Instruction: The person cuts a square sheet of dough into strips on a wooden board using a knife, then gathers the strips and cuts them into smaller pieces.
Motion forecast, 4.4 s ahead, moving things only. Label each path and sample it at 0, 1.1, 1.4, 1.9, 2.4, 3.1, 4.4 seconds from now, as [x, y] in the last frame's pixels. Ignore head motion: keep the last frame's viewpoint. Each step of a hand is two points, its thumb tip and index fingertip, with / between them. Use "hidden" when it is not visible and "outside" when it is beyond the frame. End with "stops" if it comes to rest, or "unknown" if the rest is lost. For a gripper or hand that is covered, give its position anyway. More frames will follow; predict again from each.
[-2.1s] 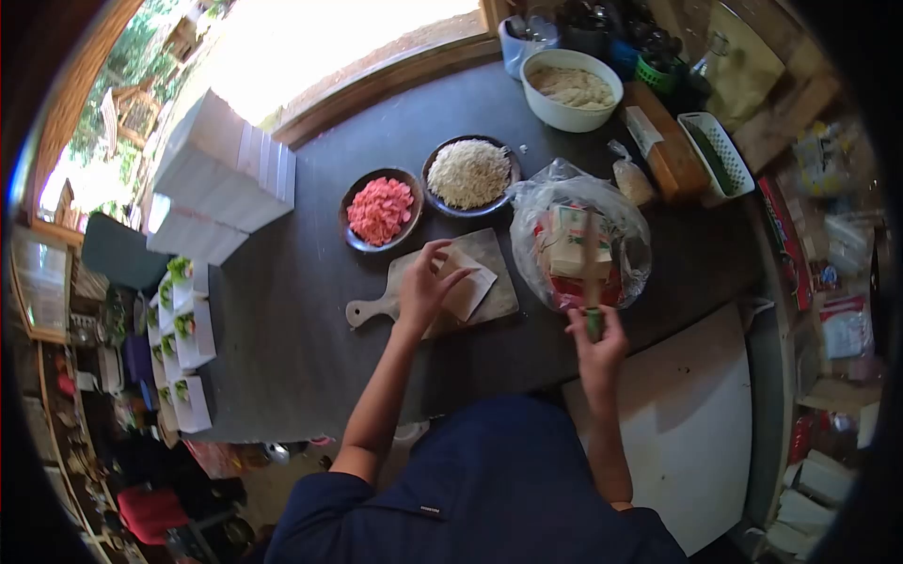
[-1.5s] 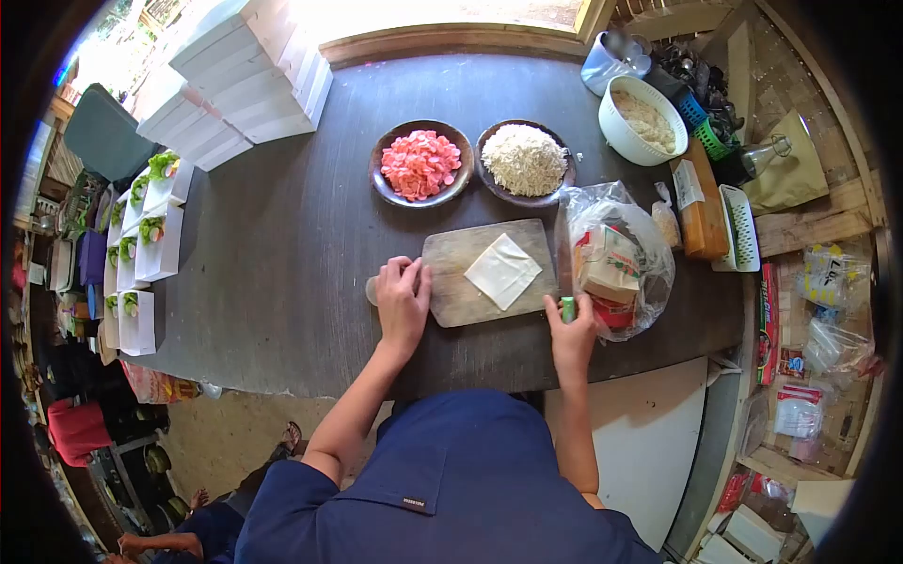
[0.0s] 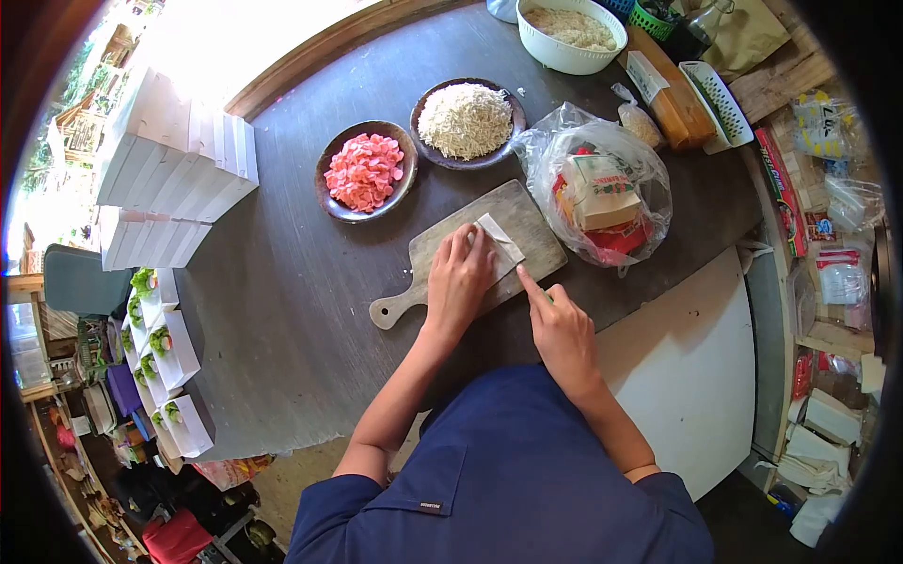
green-handled knife: [509, 259] [512, 260] [510, 261] [523, 274] [539, 294] [530, 281] [536, 262]
left hand: [490, 257]/[482, 232] [484, 240]/[491, 227] [482, 239]/[493, 227] [482, 237]/[492, 227] [483, 237]/[492, 226] [493, 220]/[488, 212] [494, 281]/[480, 236]
right hand: [535, 307]/[521, 267] [538, 305]/[517, 263] [537, 307]/[518, 263] [551, 321]/[528, 276] [574, 349]/[553, 305] [556, 330]/[544, 293] [553, 300]/[547, 266]

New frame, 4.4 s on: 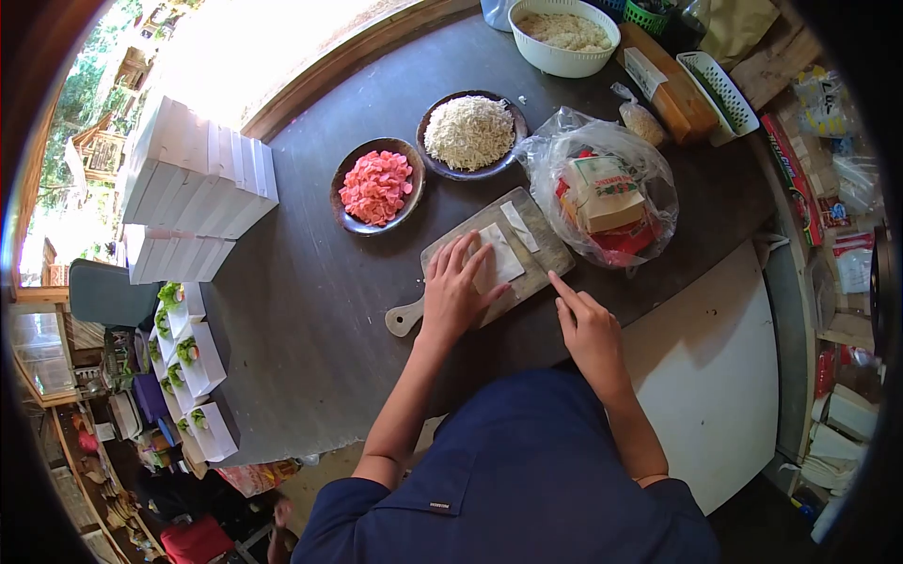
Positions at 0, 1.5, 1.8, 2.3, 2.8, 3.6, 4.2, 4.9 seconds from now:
green-handled knife: [542, 266] [512, 260] [511, 258] [522, 271] [530, 278] [542, 301] [549, 287] [544, 299]
left hand: [504, 287]/[487, 244] [495, 264]/[482, 232] [483, 244]/[493, 220] [484, 245]/[492, 223] [503, 277]/[498, 228] [503, 273]/[497, 232] [506, 241]/[500, 220] [521, 239]/[524, 232]
right hand: [560, 304]/[552, 270] [548, 303]/[519, 260] [547, 301]/[520, 260] [556, 316]/[529, 272] [562, 325]/[539, 281] [575, 354]/[554, 310] [569, 334]/[558, 294] [566, 339]/[549, 312]

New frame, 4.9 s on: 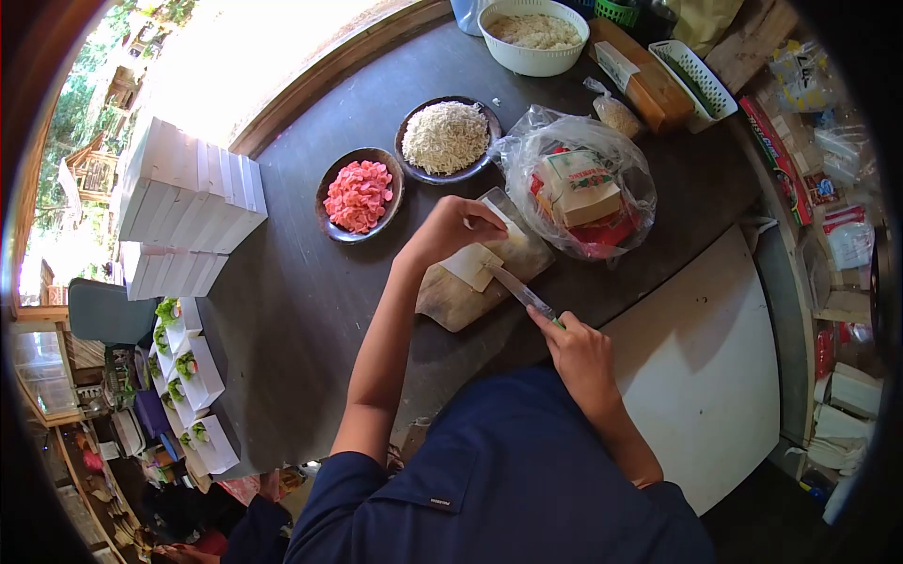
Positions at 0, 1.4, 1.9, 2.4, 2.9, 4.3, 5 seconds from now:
green-handled knife: [525, 295] [489, 270] [479, 265] [480, 261] [490, 269] [532, 291] [510, 302]
left hand: [498, 238]/[501, 231] [484, 283]/[459, 251] [471, 279]/[455, 249] [460, 255]/[465, 230] [463, 256]/[471, 239] [463, 253]/[457, 228] [459, 240]/[456, 228]
right hand: [550, 333]/[531, 307] [519, 305]/[496, 268] [516, 299]/[487, 263] [524, 294]/[487, 259] [533, 305]/[496, 270] [560, 329]/[541, 295] [536, 334]/[512, 309]

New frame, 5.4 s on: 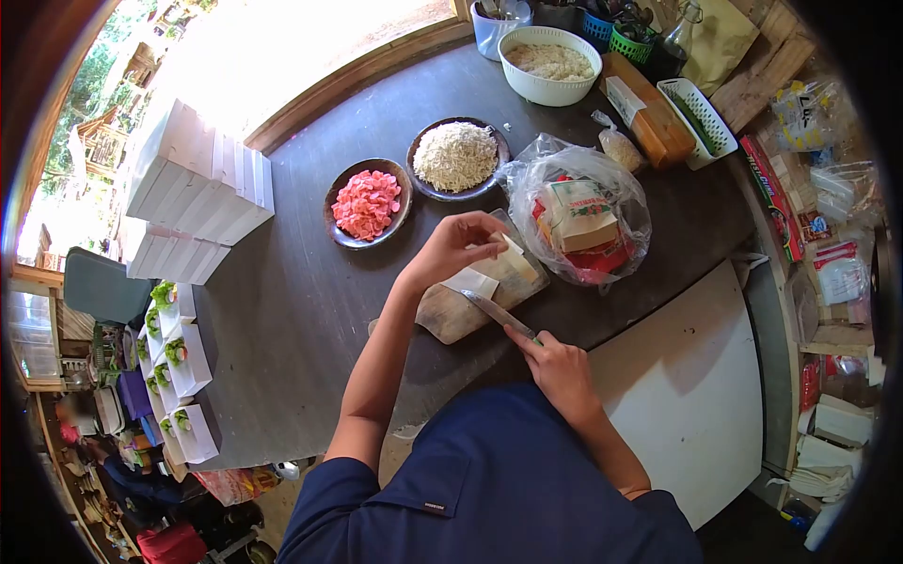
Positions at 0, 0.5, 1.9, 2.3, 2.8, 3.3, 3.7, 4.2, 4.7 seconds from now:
green-handled knife: [502, 316] [501, 315] [482, 287] [479, 286] [474, 283] [474, 282] [475, 285] [483, 294] [504, 311]
left hand: [503, 248]/[506, 240] [469, 236]/[455, 217] [474, 299]/[449, 266] [467, 297]/[449, 266] [467, 296]/[448, 264] [452, 275]/[454, 250] [456, 275]/[460, 263] stops
right hand: [527, 351]/[507, 325] [526, 349]/[509, 321] [507, 320]/[486, 288] [510, 321]/[485, 287] [508, 314]/[482, 282] [504, 312]/[478, 281] [506, 318]/[483, 286] [516, 328]/[493, 295] [543, 351]/[516, 316]

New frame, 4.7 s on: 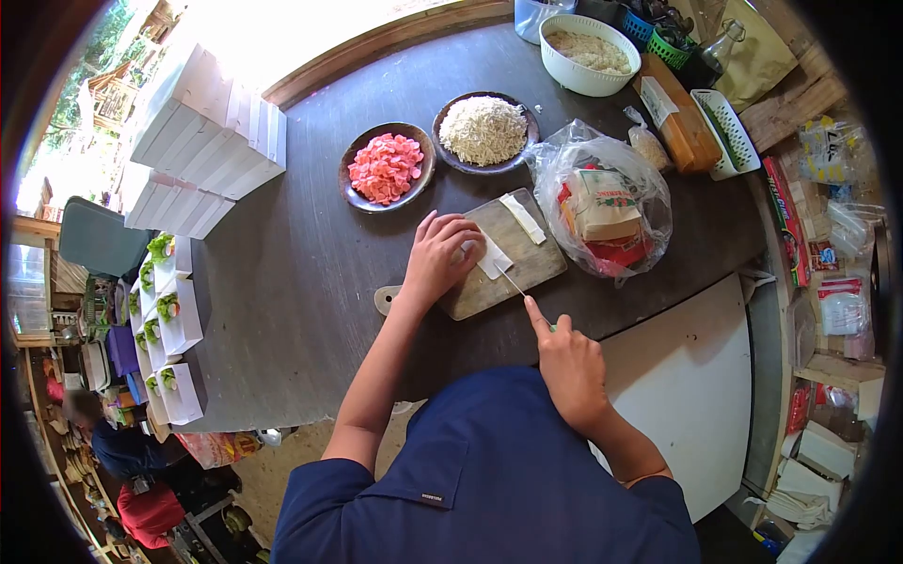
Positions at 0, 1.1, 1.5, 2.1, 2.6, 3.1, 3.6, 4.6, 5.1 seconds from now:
green-handled knife: [521, 292] [534, 283] [557, 281] [555, 285] [555, 287] [555, 286] [554, 283] [553, 302] [551, 297]
pale dough sheet: [492, 258] [490, 247] [490, 249] [503, 262] [504, 262] [503, 264] [498, 255] [530, 225] [530, 230]
left hand: [472, 249]/[478, 237] [480, 263]/[473, 246] [478, 246]/[471, 222] [485, 242]/[485, 230] [484, 246]/[484, 235] [483, 269]/[497, 248] [478, 269]/[478, 252] [517, 229]/[532, 212] [517, 228]/[520, 216]
right hand: [555, 337]/[532, 298] [547, 317]/[543, 285] [565, 309]/[579, 272] [562, 312]/[576, 276] [561, 312]/[577, 274] [562, 311]/[579, 274] [559, 308]/[579, 271] [557, 316]/[570, 289] [559, 315]/[569, 286]

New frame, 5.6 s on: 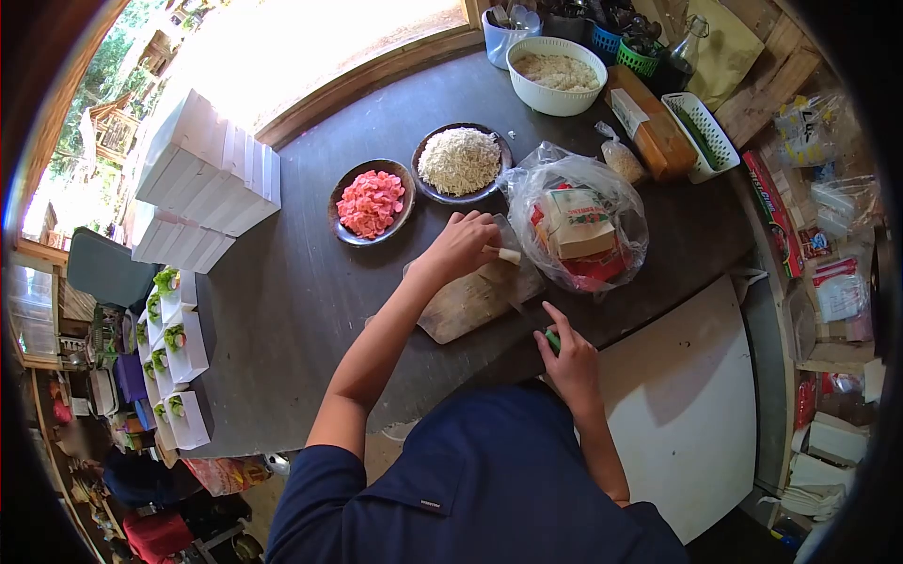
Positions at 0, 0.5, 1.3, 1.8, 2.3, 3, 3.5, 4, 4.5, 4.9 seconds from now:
green-handled knife: [531, 319] [523, 301] [519, 302] [501, 288] [547, 311] [529, 287] [515, 278] [519, 281] [514, 272] [511, 278]
pale dough sheet: [504, 254] [423, 263] [432, 266] [409, 283] [411, 273] [471, 278] [471, 278] [469, 261] [469, 252] [472, 250]
bunch of pale dough strips: [504, 254] [431, 256] [436, 257] [429, 259] stops
left hand: [494, 256]/[496, 247] [434, 252]/[432, 248] [430, 271]/[407, 242] [402, 290]/[396, 278] [408, 273]/[409, 269] [433, 322]/[400, 290] [437, 325]/[415, 300] [485, 281]/[484, 264] stops
right hand: [537, 335]/[546, 303] [538, 327]/[547, 294] [534, 326]/[543, 295] [515, 310]/[521, 286] [542, 318]/[552, 307] [530, 296]/[544, 278] [525, 297]/[536, 283] [535, 307]/[526, 276] [540, 307]/[518, 270] [540, 312]/[513, 278]

